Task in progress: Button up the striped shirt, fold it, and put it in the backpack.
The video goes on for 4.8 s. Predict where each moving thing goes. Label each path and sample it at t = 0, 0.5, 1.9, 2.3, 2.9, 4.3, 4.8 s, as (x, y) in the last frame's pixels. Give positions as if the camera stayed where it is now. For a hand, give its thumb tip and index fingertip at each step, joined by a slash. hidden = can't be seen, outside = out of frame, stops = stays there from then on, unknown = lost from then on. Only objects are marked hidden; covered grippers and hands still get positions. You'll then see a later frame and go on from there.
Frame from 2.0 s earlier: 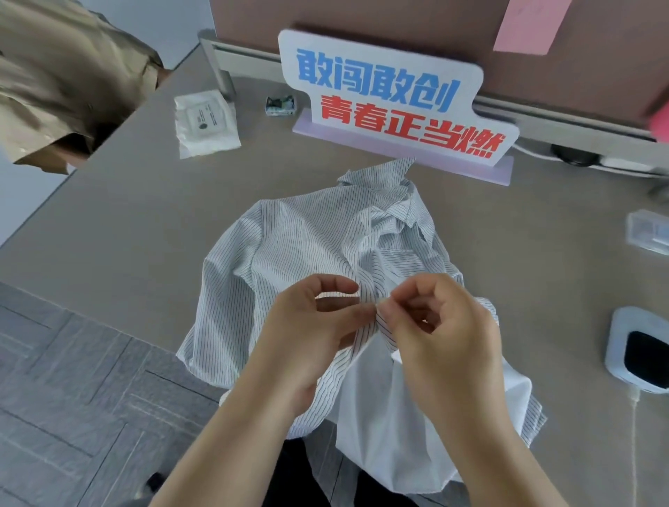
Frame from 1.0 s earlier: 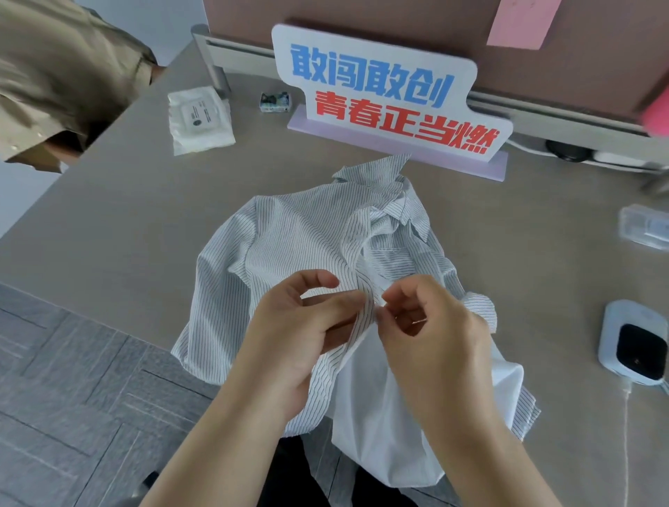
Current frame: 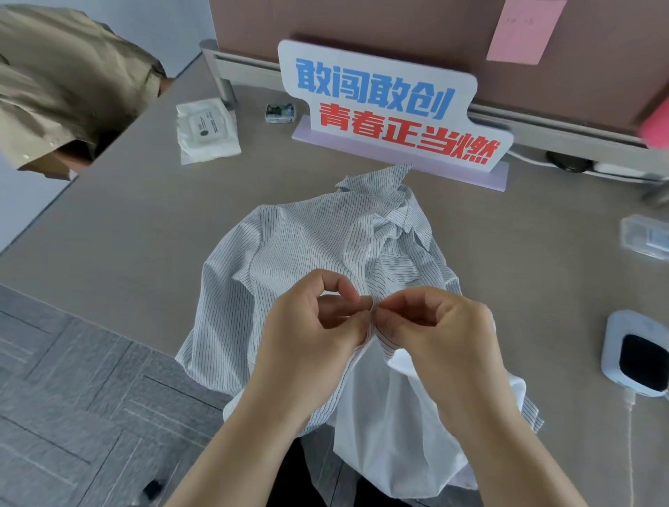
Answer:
left hand: (371, 315)/(362, 304) (371, 316)/(348, 300) (378, 311)/(351, 299) (374, 311)/(358, 303) (377, 312)/(357, 298) (378, 308)/(355, 301) (375, 310)/(360, 308)
right hand: (370, 312)/(376, 311) (374, 305)/(373, 304) (382, 306)/(381, 308) (384, 309)/(392, 282) (389, 308)/(388, 296) (388, 299)/(419, 310) (390, 303)/(415, 313)

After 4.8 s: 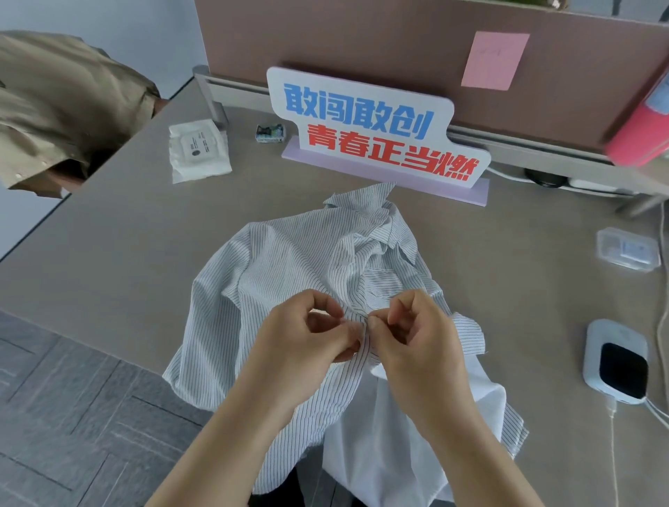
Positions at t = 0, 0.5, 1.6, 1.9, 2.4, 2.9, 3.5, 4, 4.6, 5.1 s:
striped button-up shirt: (353, 326) (353, 327) (354, 350) (348, 359) (320, 369) (300, 392) (342, 432) (360, 412) (364, 426) (341, 425)
left hand: (356, 324)/(341, 322) (363, 317)/(366, 330) (368, 360)/(356, 331) (368, 394)/(339, 358) (300, 406)/(316, 392) (294, 405)/(306, 427) (330, 463)/(351, 417) (412, 442)/(375, 408) (362, 477)/(378, 445) outside/(348, 433)
right hand: (370, 316)/(392, 326) (367, 312)/(370, 307) (388, 353)/(443, 386) (399, 387)/(392, 382) (411, 410)/(440, 468) (462, 495)/outside (428, 505)/outside (391, 481)/(392, 488) (398, 440)/(403, 454) (363, 466)/(362, 476)

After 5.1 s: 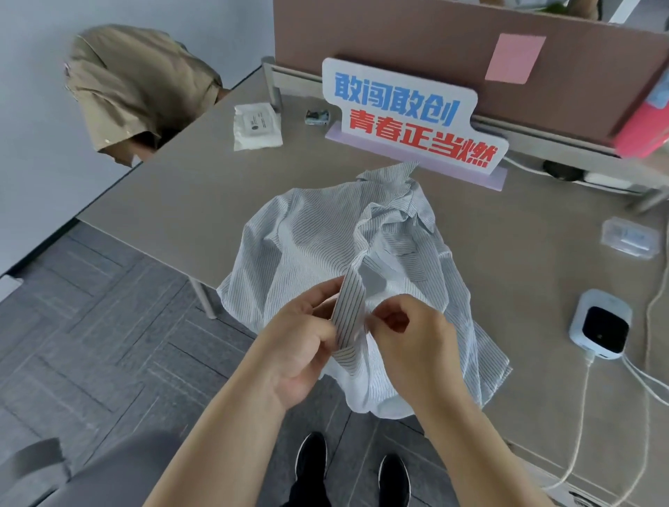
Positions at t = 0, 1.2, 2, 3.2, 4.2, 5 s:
striped button-up shirt: (358, 280) (357, 286) (358, 279) (369, 281) (372, 279) (365, 280)
left hand: (332, 348)/(362, 285) (340, 336)/(374, 320) (362, 333)/(374, 292) (384, 290)/(362, 277) (386, 299)/(367, 286) (394, 317)/(372, 306)
right hand: (369, 312)/(368, 317) (372, 314)/(370, 314) (377, 295)/(378, 297) (383, 296)/(391, 297) (386, 302)/(391, 299) (379, 305)/(385, 301)

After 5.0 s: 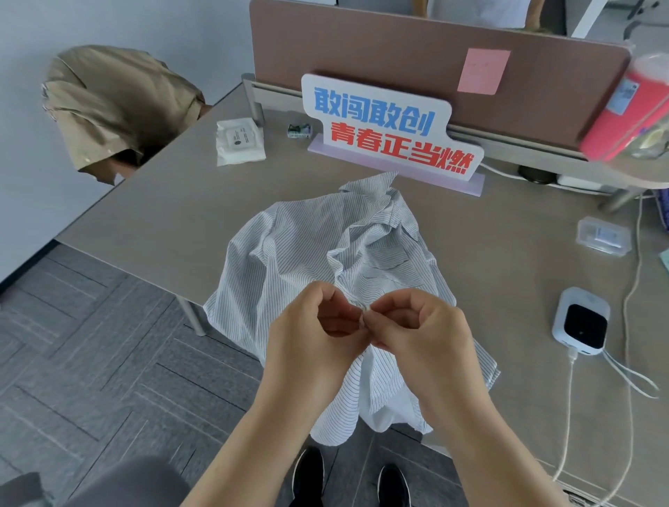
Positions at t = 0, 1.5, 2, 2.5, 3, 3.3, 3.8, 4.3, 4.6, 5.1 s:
striped button-up shirt: (347, 291) (351, 288) (350, 288) (354, 285) (355, 288) (353, 288) (352, 288) (353, 284) (355, 277) (352, 278)
left hand: (376, 326)/(355, 316) (361, 315)/(336, 315) (367, 312)/(338, 316) (367, 312)/(334, 307) (361, 310)/(328, 303) (357, 311)/(326, 305) (366, 304)/(345, 307) (368, 294)/(372, 318) (365, 286)/(378, 299) (369, 292)/(374, 307)
right hand: (362, 314)/(367, 310) (364, 302)/(367, 308) (372, 297)/(368, 316) (382, 296)/(366, 330) (373, 296)/(364, 321) (377, 295)/(365, 318) (379, 298)/(366, 319) (377, 292)/(373, 314) (381, 284)/(368, 311) (376, 282)/(369, 302)

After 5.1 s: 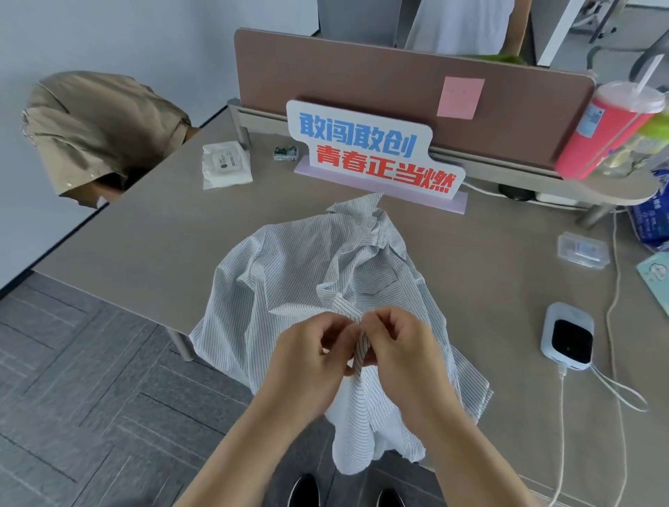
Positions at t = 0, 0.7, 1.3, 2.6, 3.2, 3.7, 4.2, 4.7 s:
striped button-up shirt: (341, 308) (327, 313) (325, 313) (342, 340) (341, 355) (349, 366) (345, 326) (332, 278)
left hand: (358, 322)/(364, 338) (352, 338)/(369, 361) (350, 331)/(362, 347) (332, 396)/(328, 371) (260, 456)/(276, 438) (323, 447)/(326, 423) (316, 259)/(326, 254) (332, 202)/(332, 201)
right hand: (365, 311)/(359, 331) (363, 321)/(352, 346) (357, 334)/(346, 346) (361, 446)/(358, 456) (366, 433)/(394, 476) (392, 442)/(380, 443) (379, 276)/(374, 278) (376, 210)/(370, 208)

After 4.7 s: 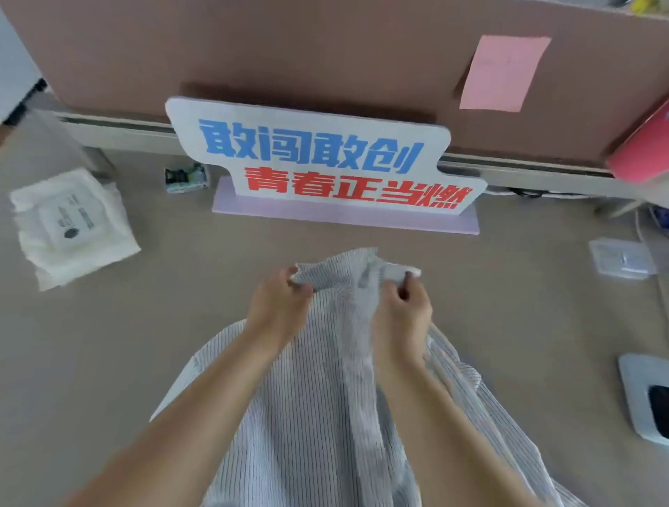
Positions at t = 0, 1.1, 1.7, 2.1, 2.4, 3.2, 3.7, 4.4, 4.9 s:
striped button-up shirt: (345, 418) (353, 402) (351, 418) (347, 422) (346, 361) (355, 387) (346, 365) (348, 341) (351, 334)
left hand: (305, 277)/(299, 268) (276, 269)/(286, 248) (291, 334)/(276, 354) (294, 314)/(285, 327) (244, 233)/(255, 233) (337, 320)/(311, 284) (500, 331)/(483, 294) (461, 334)/(467, 301) (455, 323)/(467, 294)
right hand: (388, 289)/(386, 295) (412, 237)/(402, 244) (410, 279)/(405, 287) (389, 278)/(406, 292) (394, 223)/(388, 219) (460, 321)/(474, 293) (583, 375)/(584, 390) outside outside/(665, 322)

